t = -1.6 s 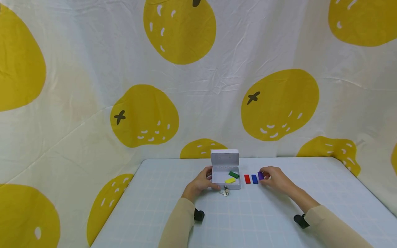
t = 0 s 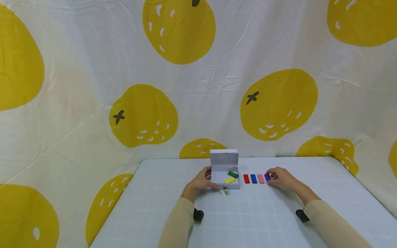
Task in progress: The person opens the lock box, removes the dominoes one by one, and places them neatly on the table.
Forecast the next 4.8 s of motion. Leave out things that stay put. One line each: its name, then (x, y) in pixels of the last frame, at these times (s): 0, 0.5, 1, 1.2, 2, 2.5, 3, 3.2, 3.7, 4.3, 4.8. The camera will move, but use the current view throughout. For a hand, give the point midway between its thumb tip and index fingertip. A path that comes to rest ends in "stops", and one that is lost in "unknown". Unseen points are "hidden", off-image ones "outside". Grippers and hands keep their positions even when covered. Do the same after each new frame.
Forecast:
yellow domino: (230, 180) (230, 180) (230, 180) (230, 180) (230, 180) (230, 180) (230, 180) (226, 181) (223, 177) stops
right hand: (268, 181) (268, 180) (271, 181) (266, 180) (237, 178) (228, 181) (226, 180) (224, 179) (222, 179) (220, 180) (219, 181)

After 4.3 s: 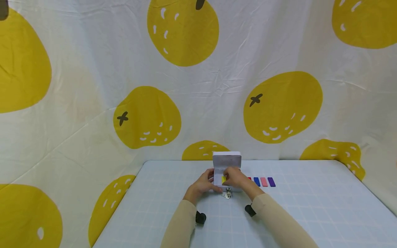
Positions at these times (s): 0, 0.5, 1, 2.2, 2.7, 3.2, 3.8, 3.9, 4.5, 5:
yellow domino: (224, 179) (224, 179) (222, 178) (238, 175) (243, 176) (253, 177) (262, 177) (263, 177) (269, 177) (276, 178)
right hand: (223, 183) (222, 184) (221, 182) (237, 179) (242, 181) (251, 181) (262, 181) (263, 182) (269, 181) (276, 182)

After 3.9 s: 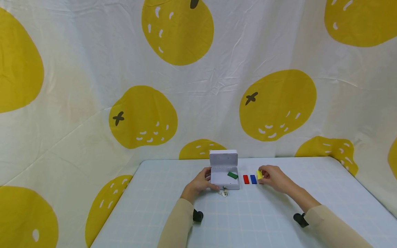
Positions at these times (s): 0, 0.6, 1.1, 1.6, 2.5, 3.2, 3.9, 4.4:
yellow domino: (259, 175) (265, 175) (272, 176) (274, 177) stops
right hand: (259, 179) (265, 178) (272, 179) (275, 180) (276, 181) (277, 180) (261, 177) (241, 176)

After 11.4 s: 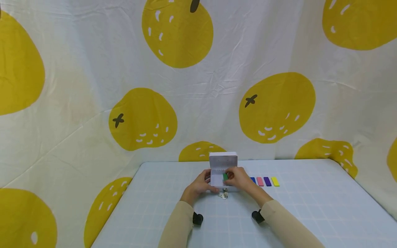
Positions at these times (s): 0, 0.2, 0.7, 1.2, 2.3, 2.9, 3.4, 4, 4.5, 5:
green domino: (225, 176) (226, 177) (230, 176) (234, 175) (244, 175) (249, 175) (253, 176) (257, 177) (261, 178) (264, 177)
right hand: (224, 180) (225, 180) (229, 180) (233, 179) (244, 180) (249, 180) (252, 181) (257, 181) (260, 182) (264, 182)

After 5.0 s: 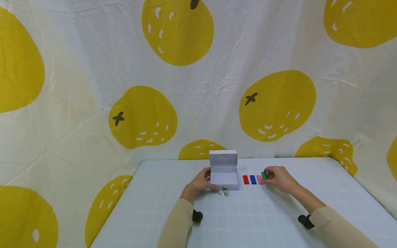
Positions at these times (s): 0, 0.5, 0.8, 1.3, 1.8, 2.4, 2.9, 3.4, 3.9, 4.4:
green domino: (264, 176) (267, 176) (269, 176) (271, 176) (274, 176) (278, 176) (281, 177) stops
right hand: (264, 180) (267, 180) (269, 180) (271, 180) (274, 180) (278, 180) (282, 180) stops

